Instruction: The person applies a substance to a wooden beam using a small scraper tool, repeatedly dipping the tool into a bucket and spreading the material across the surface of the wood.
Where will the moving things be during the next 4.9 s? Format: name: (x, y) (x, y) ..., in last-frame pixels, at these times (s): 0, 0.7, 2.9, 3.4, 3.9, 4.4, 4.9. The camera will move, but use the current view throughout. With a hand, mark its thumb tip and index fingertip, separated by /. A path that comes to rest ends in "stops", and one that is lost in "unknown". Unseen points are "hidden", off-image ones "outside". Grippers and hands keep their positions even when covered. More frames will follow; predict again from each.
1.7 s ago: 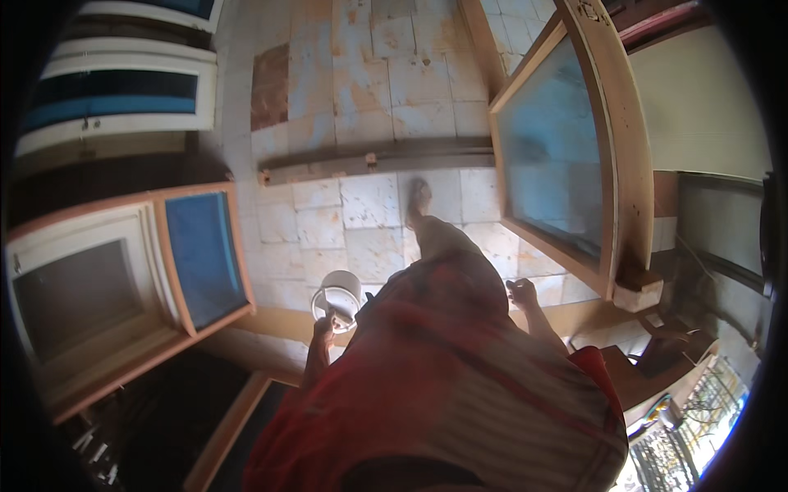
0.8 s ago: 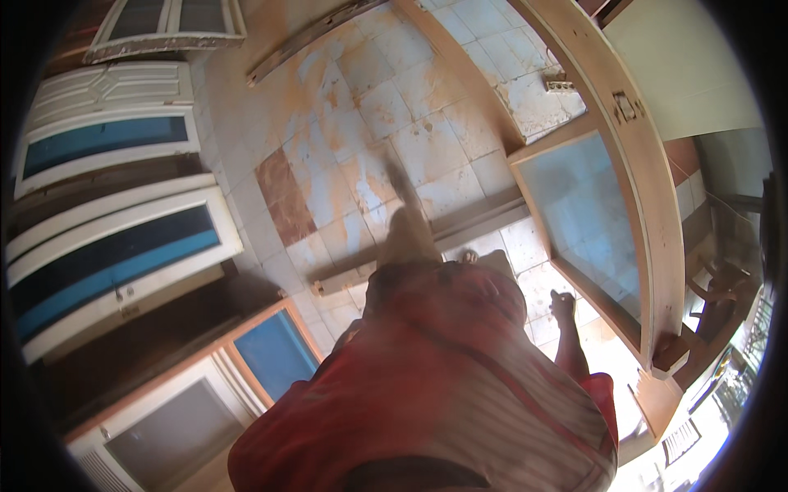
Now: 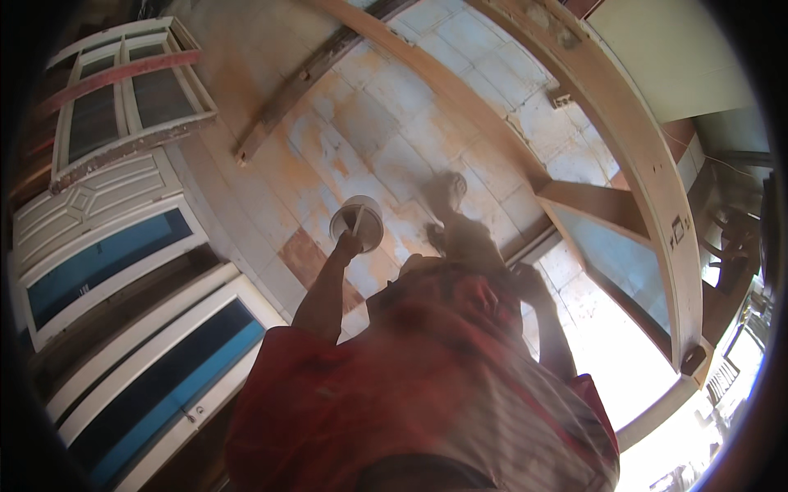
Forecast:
white plastic bucket: (358, 221) (438, 155) (461, 170) stops
round white bucket lid: (356, 229) (438, 155) (462, 171) stops
small metal scraper: hidden (440, 145) (625, 223) (489, 174) (482, 180) (482, 194) (469, 199)
left hand: (366, 232)/(362, 240) (436, 169)/(436, 167) unknown
right hand: (508, 272)/(514, 274) (402, 310)/(396, 320) (603, 217)/(618, 210) (484, 178)/(485, 181) (481, 185)/(483, 185) (479, 191)/(478, 193) (467, 199)/(464, 200)

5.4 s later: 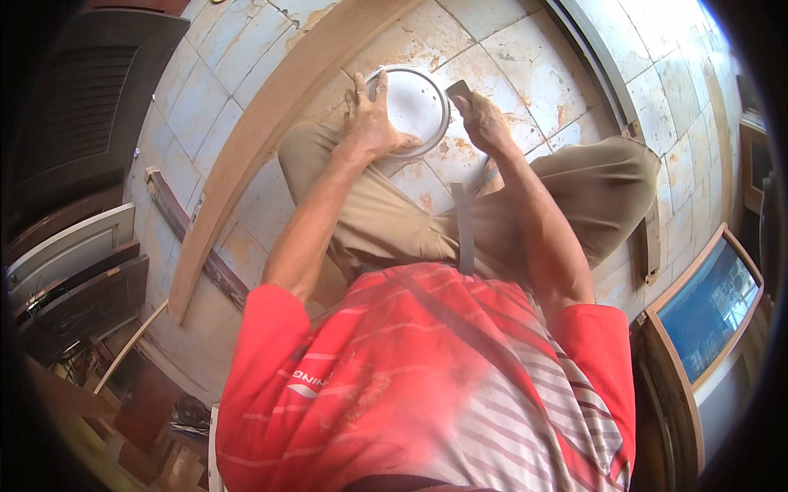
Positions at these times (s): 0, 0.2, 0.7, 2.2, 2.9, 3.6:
small metal scraper: (462, 96) (455, 92) (451, 98) (451, 98) (442, 84) (433, 77)
left hand: (416, 141)/(379, 70) (413, 142)/(373, 69) (409, 146)/(373, 73) (401, 150)/(366, 77) (401, 149)/(368, 79) (412, 142)/(372, 75)
right hand: (455, 97)/(463, 107) (451, 94)/(457, 108) (455, 105)/(456, 107) (442, 95)/(456, 120) (444, 98)/(443, 100) (435, 86)/(438, 91)

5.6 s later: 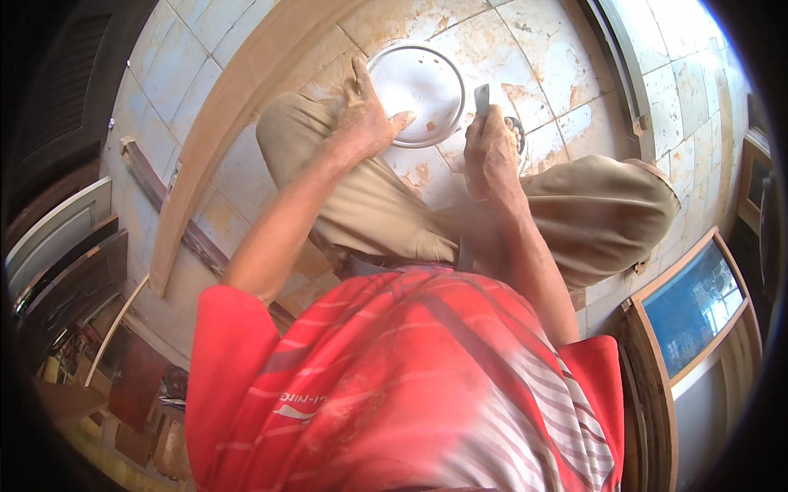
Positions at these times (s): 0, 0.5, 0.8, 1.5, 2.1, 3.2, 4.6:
small metal scraper: (483, 106) (472, 90) (474, 84) (480, 84) (473, 88) (479, 90) (465, 91)
left hand: (416, 116)/(353, 63) (428, 126)/(406, 37) (421, 129)/(405, 39) (422, 127)/(408, 37) (418, 129)/(403, 37) (418, 110)/(383, 28) (402, 109)/(359, 51)
right hand: (477, 121)/(485, 121) (470, 110)/(476, 110) (475, 104)/(469, 99) (473, 64)/(480, 101) (466, 66)/(468, 95) (478, 80)/(472, 97) (459, 88)/(460, 107)

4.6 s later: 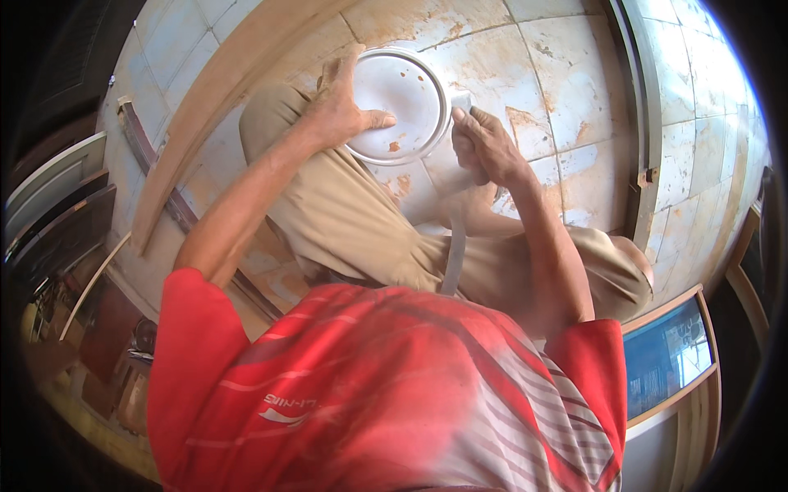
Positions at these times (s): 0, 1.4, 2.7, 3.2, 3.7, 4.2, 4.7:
white plastic bucket: (394, 106) (385, 103) (383, 112) stops
round white bucket lid: (393, 106) (383, 104) (382, 114) stops
small metal scraper: (463, 113) (453, 120) (450, 109) (456, 126) (443, 123) (439, 135) (439, 129)
left hand: (390, 120)/(357, 49) (379, 107)/(375, 41) (392, 109)/(382, 47) (387, 117)/(339, 55) (390, 125)/(348, 52) (420, 119)/(430, 77) (431, 131)/(439, 114)
right hand: (456, 109)/(454, 129) (449, 125)/(458, 126) (442, 90)/(448, 116) (449, 118)/(461, 142) (438, 115)/(433, 138) (434, 139)/(443, 147) (441, 155)/(444, 150)

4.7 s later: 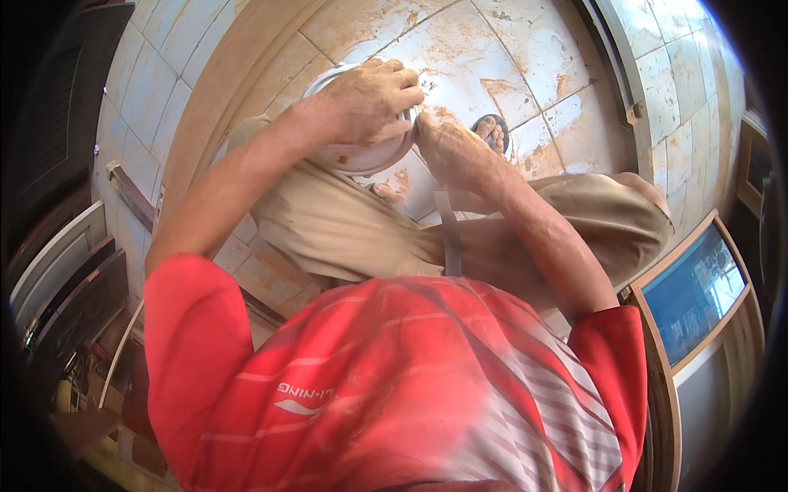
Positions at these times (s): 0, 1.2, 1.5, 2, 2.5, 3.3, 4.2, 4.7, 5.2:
white plastic bucket: (362, 121) (346, 110) stops
round white bucket lid: (357, 119) (327, 188) (311, 190) (233, 194) (190, 217) (222, 144) (233, 147) stops
small metal scraper: (420, 118) (397, 90) (385, 78) (355, 87) hidden hidden (340, 102) outside outside
left hand: (412, 121)/(415, 103) (344, 162)/(306, 163) (321, 179)/(284, 183) (216, 165)/(207, 195) (136, 213)/(156, 218) (212, 105)/(191, 105) (242, 103)/(202, 86) stops
right hand: (429, 143)/(430, 138) (403, 96)/(413, 101) (393, 81)/(405, 84) (364, 93)/(362, 90) (372, 95)/(373, 95) (368, 111)/(371, 112) (356, 105)/(356, 107) outside outside

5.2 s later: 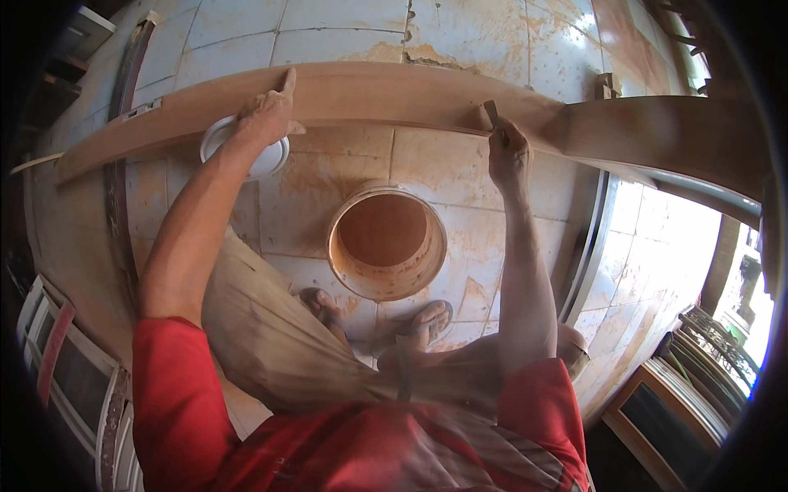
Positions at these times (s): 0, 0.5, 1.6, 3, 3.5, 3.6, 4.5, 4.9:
small metal scraper: (495, 121) (481, 125) hidden hidden (395, 238) (399, 231) (467, 125) (507, 151)
left hand: (299, 131)/(288, 70) (298, 129)/(291, 68) (300, 130)/(284, 73) (300, 132)/(285, 71) (300, 129)/(284, 68) (302, 128)/(287, 67) (280, 125)/(275, 79) (287, 130)/(282, 65)
right hand: (498, 129)/(494, 118) (486, 143)/(483, 125) (413, 242)/(410, 238) (389, 234)/(387, 232) (403, 246)/(399, 242) (412, 242)/(407, 239) (472, 140)/(461, 118) (509, 168)/(503, 162)

